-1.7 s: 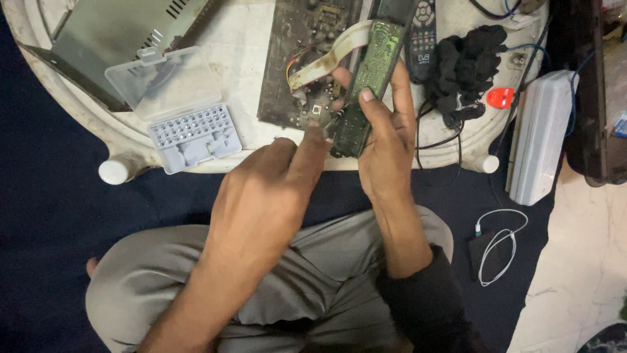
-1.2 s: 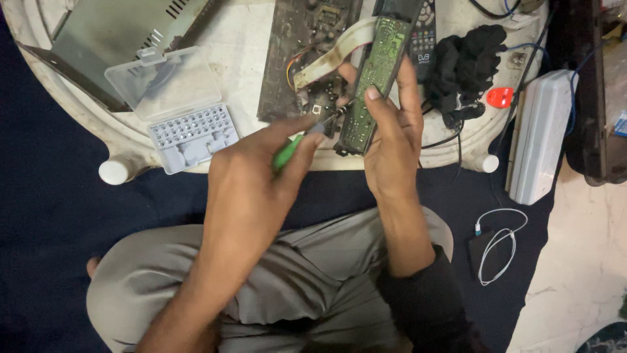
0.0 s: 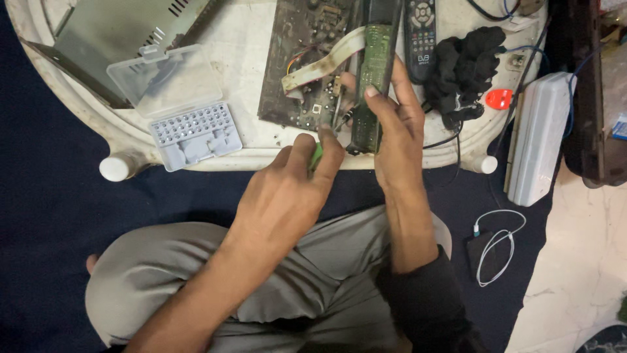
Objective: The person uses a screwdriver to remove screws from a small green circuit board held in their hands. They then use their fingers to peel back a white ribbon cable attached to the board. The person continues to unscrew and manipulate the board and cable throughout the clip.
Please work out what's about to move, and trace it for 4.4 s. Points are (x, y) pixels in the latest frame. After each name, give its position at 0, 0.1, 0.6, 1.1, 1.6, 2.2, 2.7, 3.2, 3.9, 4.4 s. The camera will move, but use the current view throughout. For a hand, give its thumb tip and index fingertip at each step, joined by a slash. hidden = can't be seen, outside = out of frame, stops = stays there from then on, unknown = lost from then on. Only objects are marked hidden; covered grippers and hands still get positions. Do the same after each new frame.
green-handled screwdriver: (321, 142) (320, 144) (265, 104) (273, 102) (269, 96) (262, 116) stops
narrow green circuit board in black plastic panel: (375, 75) (381, 74) (385, 78) (377, 80) (370, 81) (387, 83) (381, 85) (372, 82) (369, 81) (364, 79)
left hand: (308, 173)/(325, 133) (309, 172)/(326, 134) (268, 116)/(251, 107) (280, 113)/(262, 107) (272, 115)/(261, 102) (278, 142)/(279, 142) (285, 142)/(285, 132) (344, 132)/(346, 117) (346, 146)/(340, 117) (348, 129)/(338, 102)
right hand: (370, 94)/(384, 48) (377, 93)/(389, 49) (385, 90)/(386, 55) (382, 88)/(380, 52) (375, 91)/(370, 58) (391, 90)/(389, 58) (384, 93)/(382, 60) (377, 92)/(372, 60) (367, 98)/(365, 57) (364, 98)/(363, 55)

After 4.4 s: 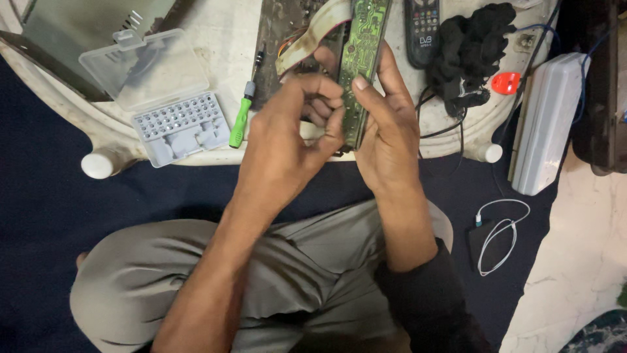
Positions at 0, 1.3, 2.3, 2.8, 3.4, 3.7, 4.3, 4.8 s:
narrow green circuit board in black plastic panel: (361, 61) (357, 63) (361, 65) (361, 74) (366, 81) (367, 85) (359, 82) (354, 76)
large dusty main circuit board: (298, 43) (298, 43) (298, 43) (298, 43) (298, 43) (302, 85) (296, 69) (296, 69)
left hand: (342, 119)/(330, 89) (348, 121)/(340, 100) (350, 122)/(345, 98) (312, 106)/(300, 90) (285, 138)/(284, 136) (286, 135)/(289, 124) (280, 113)/(275, 111) (308, 104)/(308, 92)
right hand: (360, 83)/(359, 31) (357, 86)/(359, 39) (357, 89)/(360, 43) (364, 85)/(371, 40) (373, 82)/(382, 36) (373, 85)/(384, 35) (366, 83)/(375, 36) (364, 83)/(366, 35)

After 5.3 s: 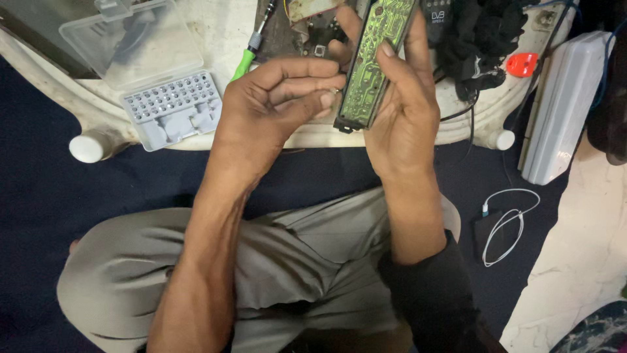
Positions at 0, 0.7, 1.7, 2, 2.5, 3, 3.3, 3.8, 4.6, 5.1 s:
narrow green circuit board in black plastic panel: (376, 51) (374, 54) (371, 61) (369, 61) (361, 62) (369, 53) (375, 50) (373, 51) (376, 49) (379, 47)
left hand: (326, 97)/(330, 67) (304, 97)/(297, 84) (254, 99)/(259, 99) (241, 91)/(253, 82) (250, 97)/(252, 102) (310, 84)/(302, 76) (313, 74)/(310, 66) (327, 88)/(332, 69) (344, 110)/(340, 92) (351, 105)/(347, 92)
right hand: (390, 52)/outside (393, 50)/outside (389, 50)/outside (389, 50)/outside (372, 56)/(375, 9) (382, 50)/outside (386, 54)/(393, 0) (388, 48)/outside (389, 51)/outside (391, 55)/outside

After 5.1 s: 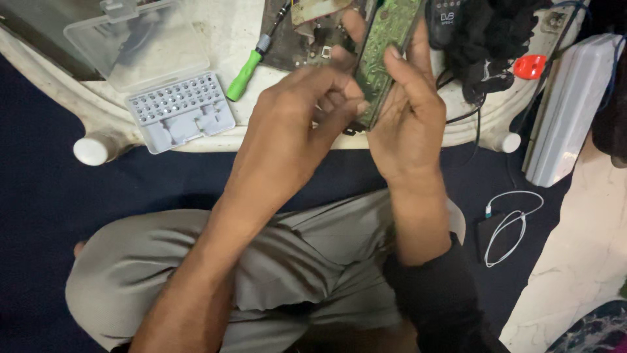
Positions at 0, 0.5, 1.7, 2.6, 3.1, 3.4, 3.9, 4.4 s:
narrow green circuit board in black plastic panel: (384, 51) (381, 48) (378, 48) (379, 47) (376, 48) (375, 43) (368, 42) (362, 47)
left hand: (356, 109)/(352, 96) (376, 98)/(372, 77) (364, 106)/(369, 83) (365, 108)/(362, 92) (362, 113)/(362, 97) (363, 109)/(350, 89) (361, 120)/(349, 90) (365, 113)/(347, 93)
right hand: (396, 59)/(399, 3) (391, 64)/(397, 2) (385, 63)/(393, 7) (386, 62)/(392, 0) (379, 65)/(385, 12) (371, 67)/(381, 11) (364, 71)/(380, 10) (356, 74)/(370, 13)

